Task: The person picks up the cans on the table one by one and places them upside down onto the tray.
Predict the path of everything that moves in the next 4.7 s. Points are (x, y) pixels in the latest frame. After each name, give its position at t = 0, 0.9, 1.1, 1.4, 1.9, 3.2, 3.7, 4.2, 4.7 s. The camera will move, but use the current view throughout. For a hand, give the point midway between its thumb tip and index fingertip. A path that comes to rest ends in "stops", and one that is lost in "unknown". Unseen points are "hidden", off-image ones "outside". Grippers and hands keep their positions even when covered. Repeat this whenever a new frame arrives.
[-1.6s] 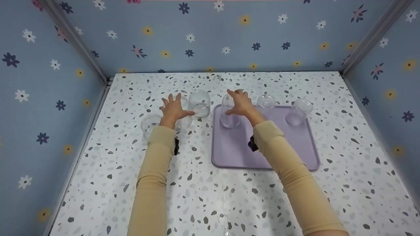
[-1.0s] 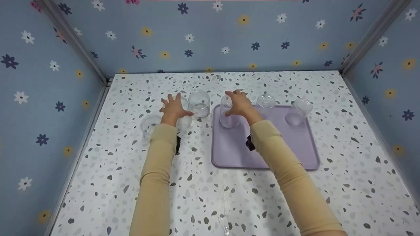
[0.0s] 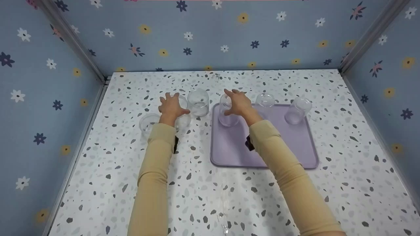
large clear plastic can: (180, 114) (182, 117) (184, 118) (188, 120) (196, 122) (208, 132) (213, 132) (220, 134) (225, 135)
left hand: (180, 99) (182, 102) (185, 103) (188, 104) (193, 105) (200, 117) (202, 118) (206, 121) (209, 123)
right hand: (220, 99) (222, 97) (223, 97) (225, 98) (227, 101) (229, 121) (232, 123) (235, 124) (235, 126)

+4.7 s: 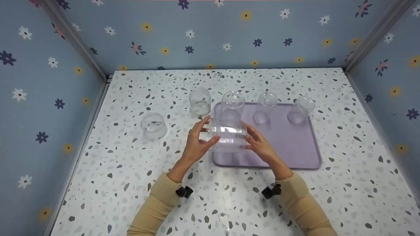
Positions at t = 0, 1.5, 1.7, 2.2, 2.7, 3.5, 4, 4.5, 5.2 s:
large clear plastic can: (227, 135) (232, 134) (233, 135) (239, 136) (250, 138) (268, 144) (281, 145) (290, 144) (299, 143)
left hand: (211, 123) (206, 125) (202, 125) (193, 124) (181, 120) (167, 116) (164, 117) (161, 116) (157, 116)
right hand: (237, 125) (244, 125) (245, 126) (248, 126) (250, 128) (265, 134) (276, 134) (284, 133) (293, 132)

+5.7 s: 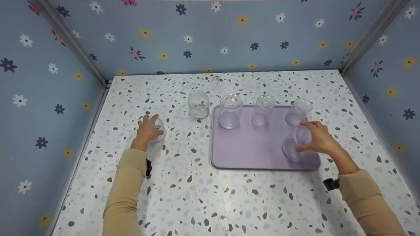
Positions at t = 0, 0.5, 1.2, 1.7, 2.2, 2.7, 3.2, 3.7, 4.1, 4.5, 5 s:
short clear plastic can: (153, 129) (153, 129) (153, 129) (151, 128) (155, 128) (168, 132) (180, 134) (193, 134) (198, 134) (205, 136) (217, 141)
left hand: (155, 120) (156, 121) (156, 121) (154, 120) (159, 119) (169, 121) (180, 125) (189, 125) (193, 127) (200, 128) (208, 131)
right hand: (294, 133) (295, 133) (295, 134) (293, 130) (287, 126) (280, 125) (275, 125) (265, 127) (258, 130) (250, 135) (243, 138)

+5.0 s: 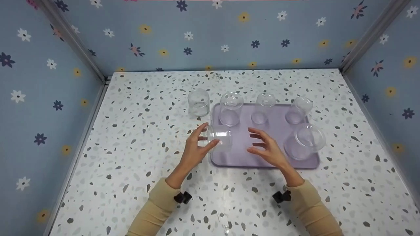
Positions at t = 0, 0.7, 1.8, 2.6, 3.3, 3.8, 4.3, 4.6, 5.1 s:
short clear plastic can: (217, 138) (230, 140) (233, 140) (245, 143) (255, 147) (261, 147) stops
left hand: (209, 128) (219, 131) (221, 130) (217, 133) (206, 122) (201, 116) (198, 109) (199, 105) (198, 100)
right hand: (244, 136) (238, 135) (237, 135) (241, 137) (247, 140) (250, 141) stops

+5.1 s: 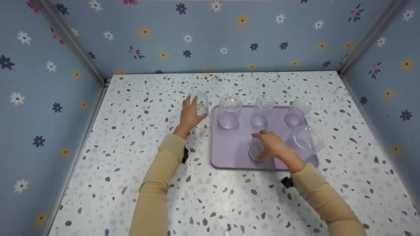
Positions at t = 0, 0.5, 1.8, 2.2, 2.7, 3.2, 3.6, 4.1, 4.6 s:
medium clear plastic can: (198, 105) (198, 105) (199, 105) (198, 104) (197, 105) (197, 106) (197, 110) (199, 113) (202, 120)
left hand: (197, 102) (196, 97) (199, 92) (199, 93) (198, 95) (197, 95) (197, 98) (199, 101) (203, 109)
right hand: (251, 143) (252, 143) (252, 143) (251, 143) (252, 143) (251, 143) (249, 140) (243, 130) (239, 125)

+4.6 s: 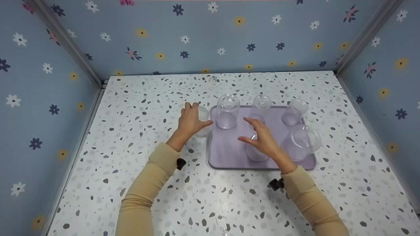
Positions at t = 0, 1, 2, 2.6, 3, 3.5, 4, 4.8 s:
medium clear plastic can: (200, 121) (218, 128) (226, 133) (228, 133) (229, 134) (225, 138) (226, 141) (227, 147)
left hand: (201, 110) (212, 119) (214, 124) (215, 125) (214, 125) (202, 119) (199, 117) (199, 112)
right hand: (237, 125) (233, 125) (236, 123) (237, 124) (238, 124) (232, 128) (226, 134) (217, 140)

